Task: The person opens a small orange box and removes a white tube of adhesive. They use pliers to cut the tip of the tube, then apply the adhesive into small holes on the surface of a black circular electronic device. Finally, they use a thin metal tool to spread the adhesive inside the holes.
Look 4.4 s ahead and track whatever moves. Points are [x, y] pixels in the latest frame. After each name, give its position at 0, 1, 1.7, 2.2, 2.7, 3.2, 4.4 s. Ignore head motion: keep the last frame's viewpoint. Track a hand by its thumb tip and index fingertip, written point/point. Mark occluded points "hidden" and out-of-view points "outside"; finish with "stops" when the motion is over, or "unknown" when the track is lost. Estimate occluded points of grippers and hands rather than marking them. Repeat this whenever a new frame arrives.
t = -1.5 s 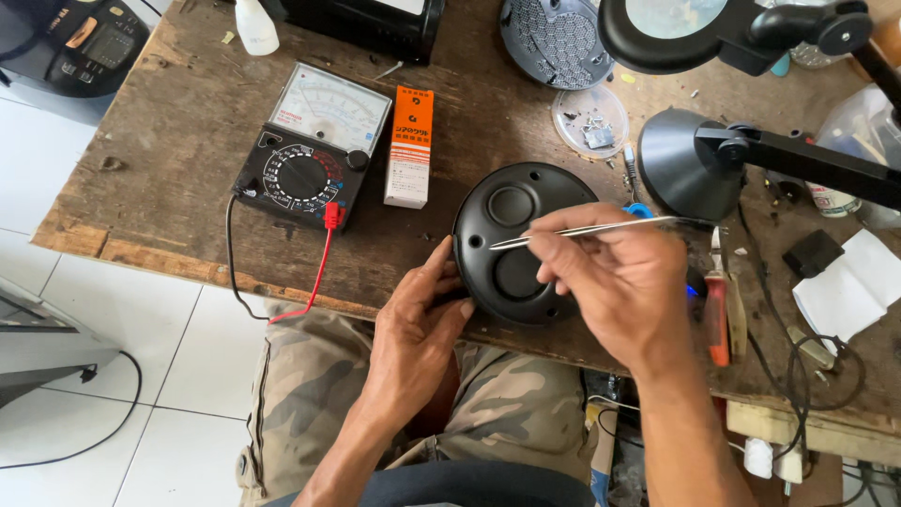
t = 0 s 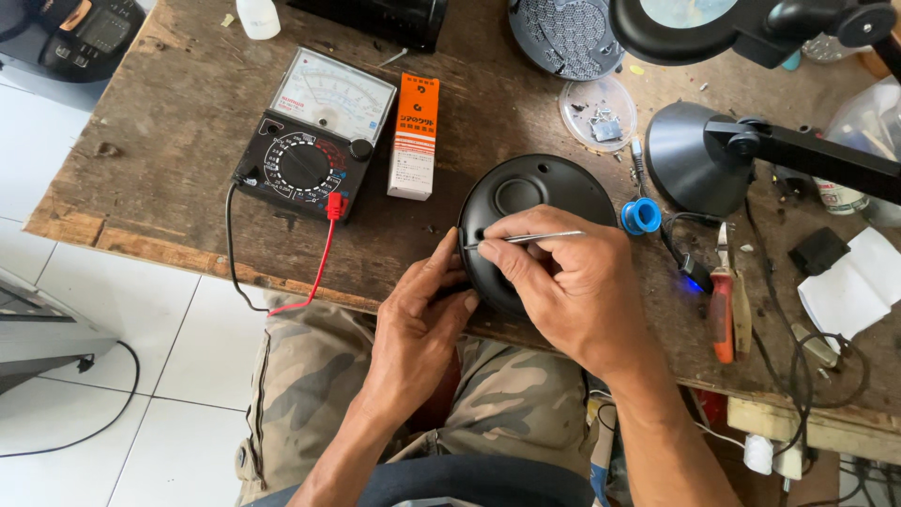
thin metal tweezers: [525, 239] [527, 241] [559, 313] [548, 304] [554, 303] [552, 304] [626, 335]
left hand: [470, 302]/[455, 235] [471, 302]/[455, 234] [471, 301]/[456, 235] [472, 302]/[456, 234] [471, 302]/[455, 235] [471, 302]/[455, 235] [485, 315]/[452, 227]
right hand: [485, 242]/[488, 245] [487, 240]/[485, 238] [519, 315]/[523, 311] [506, 306]/[512, 299] [511, 299]/[514, 290] [511, 304]/[513, 295] [582, 331]/[581, 326]

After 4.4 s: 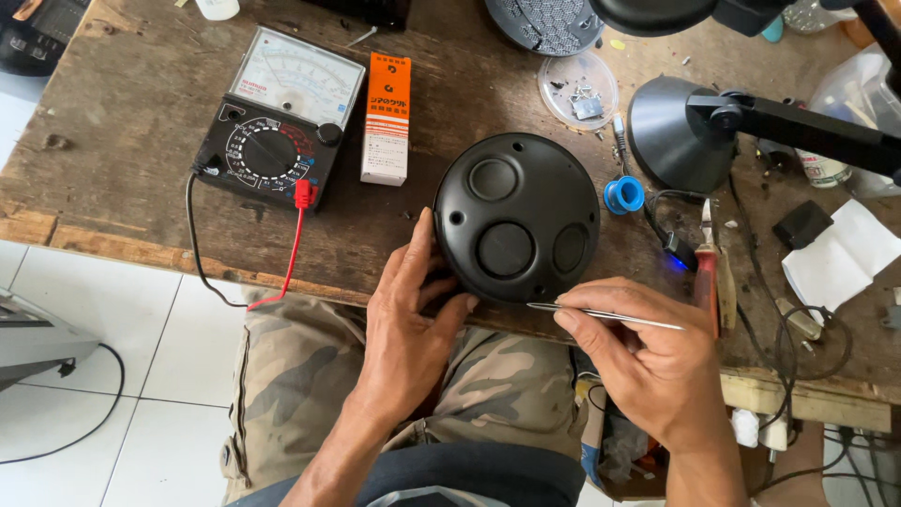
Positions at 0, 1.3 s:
left hand: [465, 301]/[427, 211] [484, 307]/[426, 210]

